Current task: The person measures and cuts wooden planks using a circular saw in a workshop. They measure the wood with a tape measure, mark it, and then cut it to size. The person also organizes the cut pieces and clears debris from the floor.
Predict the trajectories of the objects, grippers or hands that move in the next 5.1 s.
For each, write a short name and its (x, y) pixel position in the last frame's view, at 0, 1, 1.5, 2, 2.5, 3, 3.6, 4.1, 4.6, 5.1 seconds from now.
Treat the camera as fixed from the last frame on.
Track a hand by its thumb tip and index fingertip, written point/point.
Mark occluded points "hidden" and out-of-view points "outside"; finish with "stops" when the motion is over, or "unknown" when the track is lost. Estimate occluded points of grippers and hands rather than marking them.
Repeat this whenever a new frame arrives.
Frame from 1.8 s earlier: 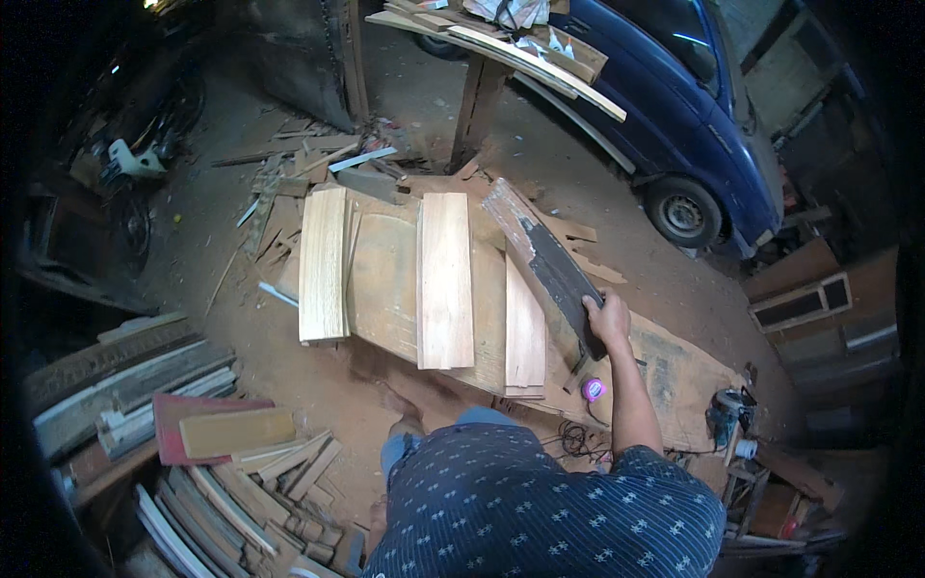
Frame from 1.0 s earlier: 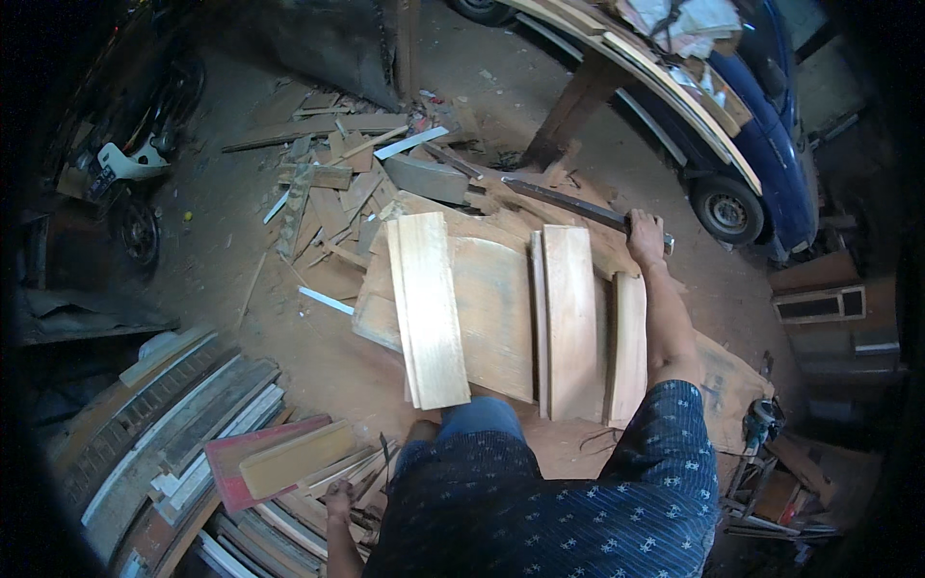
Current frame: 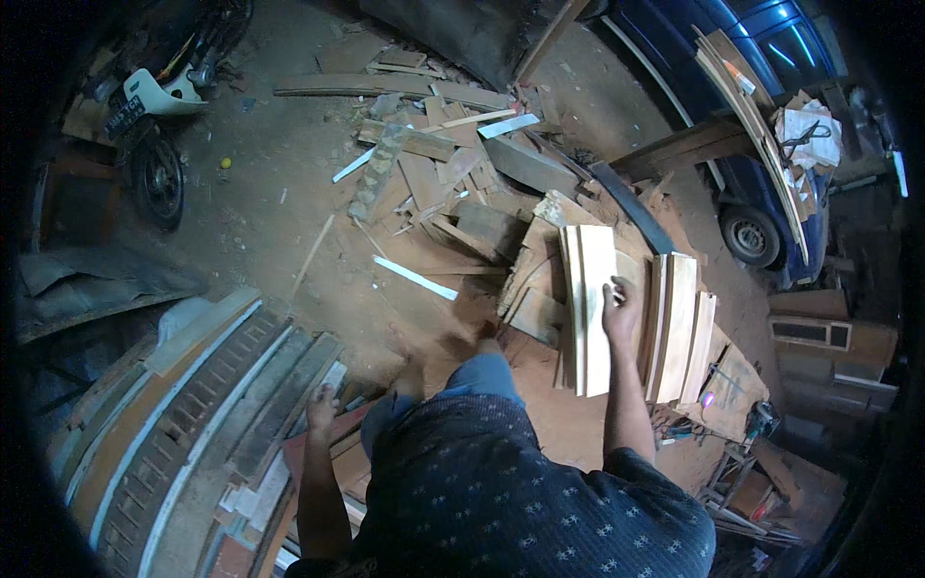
mottled plank with peeling paint: (379, 166) (379, 166) (379, 166) (380, 161) (412, 166) (416, 129) (478, 134) stops
wide pinkish-gray board: (421, 182) (421, 182) (421, 182) (421, 182) (421, 182) (421, 182) (413, 154) (445, 145) (477, 126) (477, 126)
left hand: (331, 386)/(332, 386) (263, 212)/(266, 219) (289, 161)/(290, 153) (279, 156)/(281, 153) (284, 174)/(284, 167) stops
right hand: (606, 286)/(613, 278) (431, 158)/(438, 164) (392, 160)/(409, 180) (378, 161)/(392, 167) (426, 155)/(428, 169) (427, 118)/(434, 129) (419, 163)/(429, 164) (437, 171)/(437, 180) (394, 192)/(408, 207) (382, 186)/(388, 193)

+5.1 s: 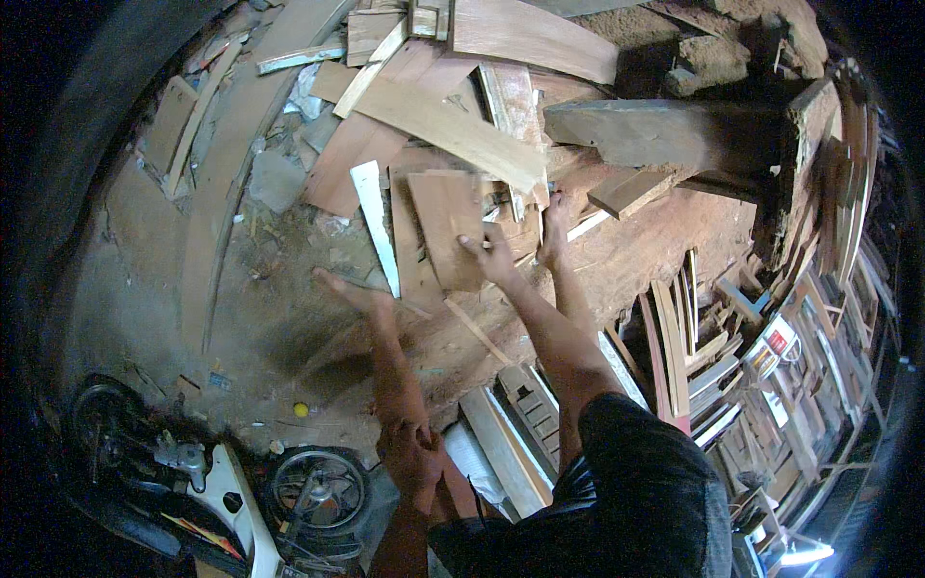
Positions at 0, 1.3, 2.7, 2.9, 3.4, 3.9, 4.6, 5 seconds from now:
short brown board: (448, 228) (559, 83) hidden hidden hidden hidden hidden hidden
pale plank with notched end: (515, 127) (519, 143) (567, 72) stops
narrow white strip: (585, 225) (585, 225) (589, 224) (618, 228) (589, 221) (647, 211) (508, 275) (406, 280)
thin wooden slat: hidden hidden (614, 177) (626, 171) (609, 206) (643, 203) (485, 270) (414, 317)
left hand: (434, 433)/(415, 428) (432, 434)/(413, 429) (426, 425)/(406, 417) (439, 422)/(418, 413) (451, 398)/(431, 384) (450, 399)/(430, 384) (449, 429)/(423, 420) (452, 438)/(430, 428)
right hand: (462, 239)/(473, 228) (492, 188)/(544, 142) (568, 217)/(590, 215) (589, 201)/(593, 202) (576, 221)/(588, 230) (613, 203)/(620, 213) (595, 242)/(590, 244) (584, 237)/(588, 240)

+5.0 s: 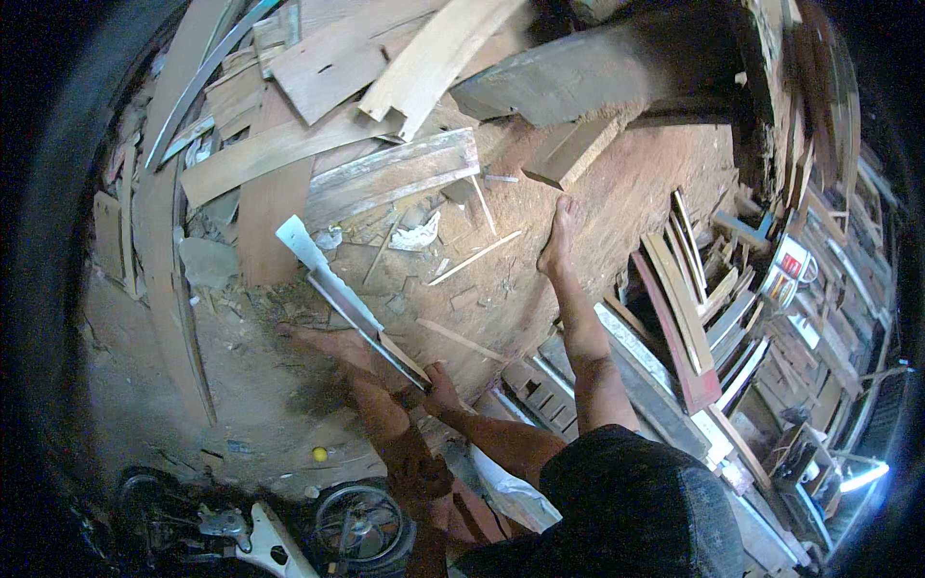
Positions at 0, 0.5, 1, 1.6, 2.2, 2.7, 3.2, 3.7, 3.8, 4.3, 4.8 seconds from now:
narrow white strip: (358, 318) (261, 211) (337, 66) (312, 136) (312, 136) (312, 136) (312, 136) (312, 136) (312, 136) hidden hidden
tapered white strip: (315, 263) (310, 253) (334, 137) (382, 58) stops
thin wooden slat: (387, 347) (264, 189) (431, 3) hidden hidden hidden hidden hidden hidden hidden hidden
long gray-brown wooden beam: (159, 217) (159, 217) (159, 217) (181, 248) (201, 258) (168, 342) (367, 577) (576, 577) outside (840, 457) (895, 366)
left hand: (446, 467)/(422, 461) (437, 458)/(414, 459) (436, 433)/(411, 433) (375, 485)/(335, 482) (403, 471)/(392, 456) (374, 451)/(356, 440) (299, 524)/(306, 484) outside outside unknown
right hand: (543, 215)/(551, 216) (316, 280)/(323, 258) (330, 90)/(403, 63) (174, 266)/(150, 236) (203, 240)/(192, 235) (177, 368)/(168, 345) outside (716, 490)/(723, 439) (736, 506)/(738, 452) (828, 421)/(847, 419) (859, 363)/(877, 361)

